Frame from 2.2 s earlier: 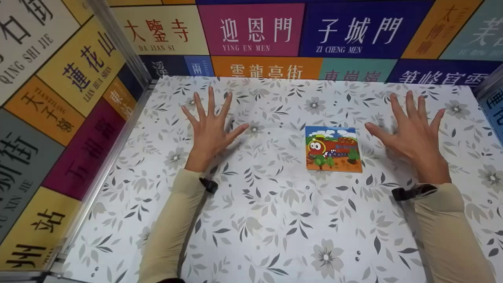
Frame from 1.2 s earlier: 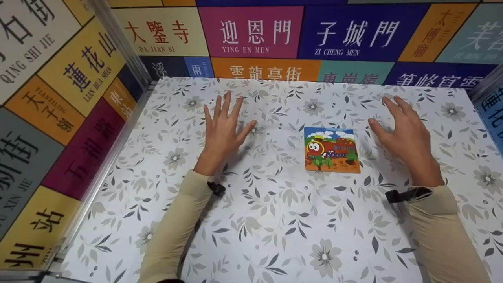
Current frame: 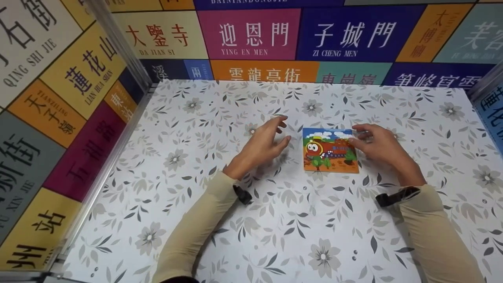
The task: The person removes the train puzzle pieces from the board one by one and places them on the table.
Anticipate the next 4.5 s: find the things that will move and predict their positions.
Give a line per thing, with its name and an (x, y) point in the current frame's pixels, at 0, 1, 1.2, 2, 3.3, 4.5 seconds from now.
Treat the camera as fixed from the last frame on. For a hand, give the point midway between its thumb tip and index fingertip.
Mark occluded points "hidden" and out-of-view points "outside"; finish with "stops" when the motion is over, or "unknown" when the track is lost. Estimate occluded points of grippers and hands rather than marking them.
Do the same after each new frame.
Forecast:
left hand: (294, 123) (327, 136) (331, 136) (338, 135) (339, 132) (343, 132)

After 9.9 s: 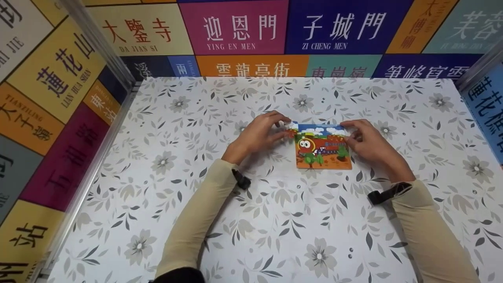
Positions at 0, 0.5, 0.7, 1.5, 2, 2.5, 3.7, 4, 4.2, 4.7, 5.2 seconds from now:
puzzle piece with cloud and red train car: (291, 130) (283, 132) (282, 133) (283, 133) hidden hidden (280, 128) (280, 128) (280, 128) hidden hidden
left hand: (295, 126) (287, 128) (285, 128) (286, 127) (297, 124) (318, 132) (324, 132) (323, 133) (326, 130) (322, 131) (321, 132)

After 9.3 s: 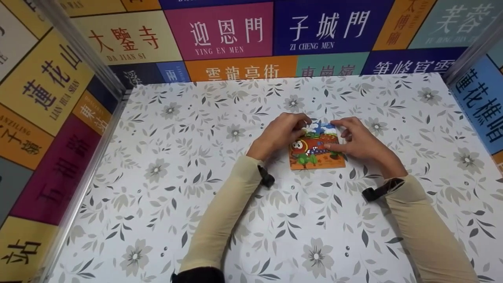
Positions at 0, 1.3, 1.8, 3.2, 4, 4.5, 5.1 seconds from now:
puzzle piece with blue sky and clouds: (314, 127) (288, 128) (264, 131) (257, 134) stops
left hand: (312, 124) (288, 124) (265, 128) (256, 129) (255, 130) (261, 131) (259, 131)

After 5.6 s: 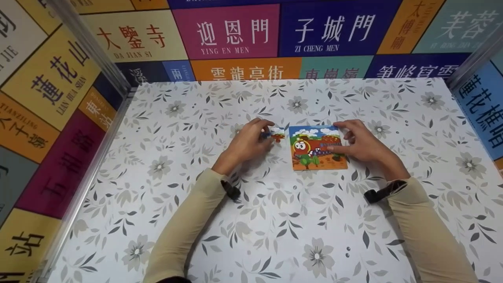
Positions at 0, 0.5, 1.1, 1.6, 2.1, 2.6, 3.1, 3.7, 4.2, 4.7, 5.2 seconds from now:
puzzle piece with cloud and train top: (299, 136) (299, 136) (299, 136) (300, 134) (300, 135) (297, 131) (281, 127) (274, 126) (254, 127) (246, 130) (243, 135)
left hand: (278, 129) (300, 129) (305, 131) (304, 129) (305, 130) (299, 124) (283, 120) (275, 120) (257, 121) (248, 127) (246, 133)

